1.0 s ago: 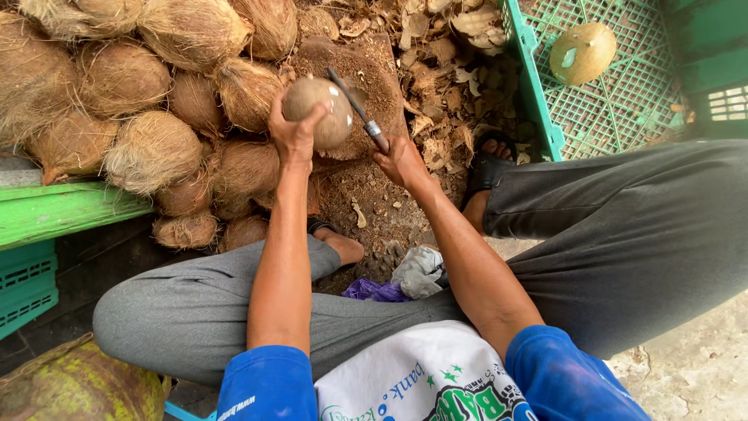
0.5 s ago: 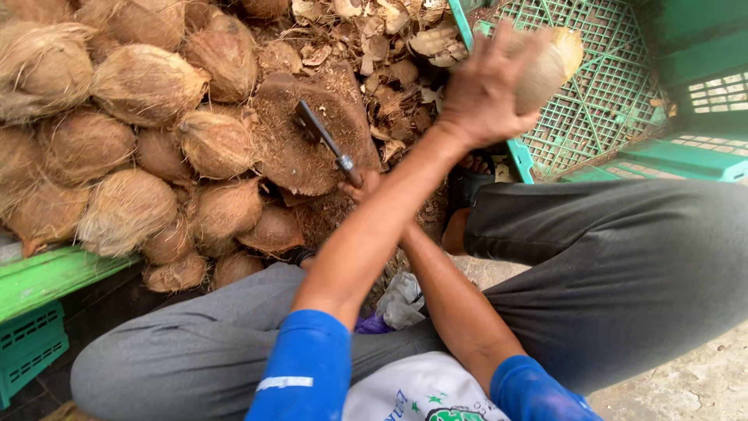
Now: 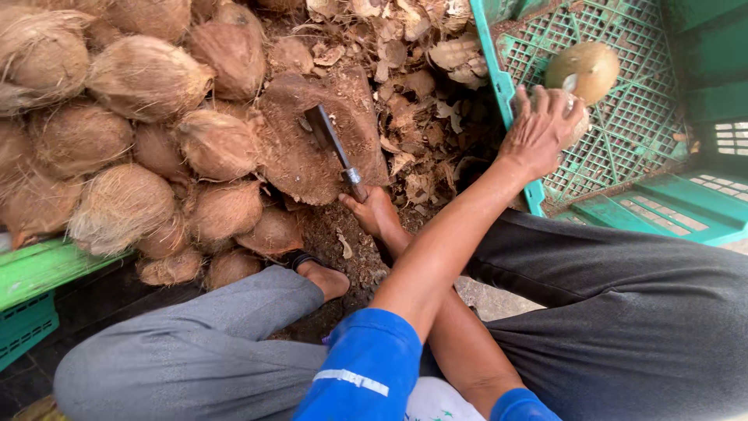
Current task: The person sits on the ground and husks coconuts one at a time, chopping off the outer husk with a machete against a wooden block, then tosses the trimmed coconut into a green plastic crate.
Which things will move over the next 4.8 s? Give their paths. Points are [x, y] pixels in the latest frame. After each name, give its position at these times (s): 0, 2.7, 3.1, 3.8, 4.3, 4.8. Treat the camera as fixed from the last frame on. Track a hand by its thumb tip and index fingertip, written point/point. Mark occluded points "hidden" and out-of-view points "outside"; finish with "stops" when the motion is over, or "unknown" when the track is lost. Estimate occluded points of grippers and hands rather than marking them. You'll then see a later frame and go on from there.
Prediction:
machete: [339, 157] [373, 114] [403, 83] [343, 145] [358, 132] [364, 143]
smooth shelled coconut: [563, 119] [575, 185] stops
hairy brown coconut: [37, 58] [79, 27] [307, 114] [309, 121] [312, 126] [310, 136]
left hand: [559, 142]/[590, 87] [114, 48]/[7, 2] [326, 144]/[285, 87] [273, 106]/[268, 107] [280, 116]/[272, 114] [288, 128]/[278, 116]
right hand: [339, 196]/[357, 208] [394, 153]/[397, 157] [389, 142]/[405, 137] [354, 180]/[352, 180] [363, 173]/[369, 184] [378, 184]/[385, 190]

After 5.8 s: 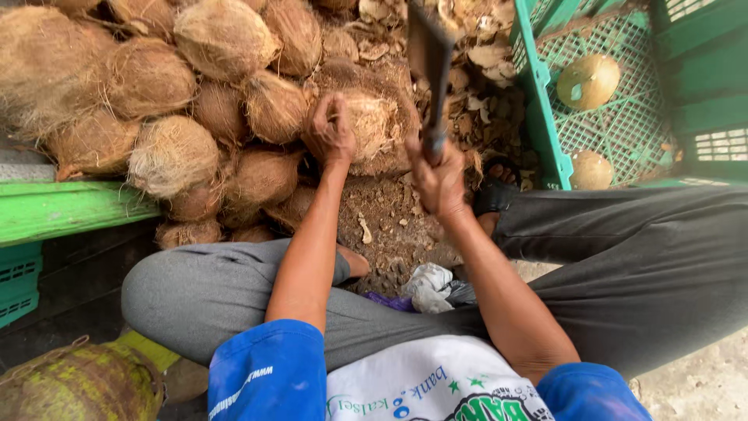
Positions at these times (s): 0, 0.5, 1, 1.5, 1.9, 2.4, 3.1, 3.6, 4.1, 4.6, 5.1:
machete: [435, 99] [404, 130] [401, 131] [416, 104] [405, 105] [399, 118] [401, 111] [402, 113] [408, 80] [392, 131] [449, 70]
hairy brown coconut: [361, 126] [356, 126] [358, 124] [351, 137] [350, 127] [347, 117] [354, 124] [360, 120] [358, 121] [350, 120] [358, 119]
left hand: [336, 96]/[338, 109] [338, 98]/[336, 104] [379, 122]/[349, 84] [369, 126]/[332, 87] [350, 112]/[309, 100] [343, 98]/[313, 115] [303, 97]/[322, 99] [321, 101]/[331, 103] [322, 106]/[333, 108] [331, 96]/[325, 95] [340, 101]/[338, 107]
right hand: [410, 155]/[417, 169] [406, 160]/[402, 168] [401, 171]/[407, 181] [407, 146]/[420, 161] [397, 150]/[415, 164] [397, 161]/[413, 174] [401, 153]/[413, 167] [409, 153]/[409, 164] [401, 139]/[408, 158] [398, 170]/[396, 173] [415, 131]/[422, 150]

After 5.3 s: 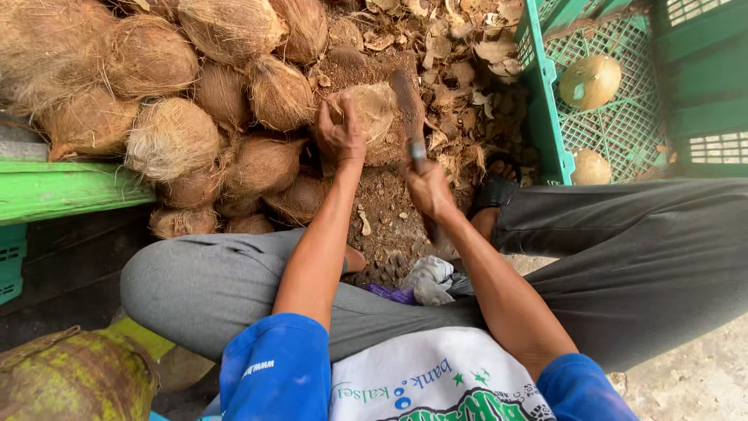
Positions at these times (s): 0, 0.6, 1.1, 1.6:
machete: [411, 129] [410, 126] [443, 87] [415, 122]
hairy brown coconut: [365, 115] [366, 111] [388, 96] [375, 104]
left hand: [347, 96]/[341, 94] [372, 78]/[344, 75] [362, 65]/[361, 80] [355, 69]/[342, 79]
right hand: [406, 157]/[410, 171] [409, 163]/[417, 176] [432, 138]/[439, 153] [412, 164]/[414, 172]

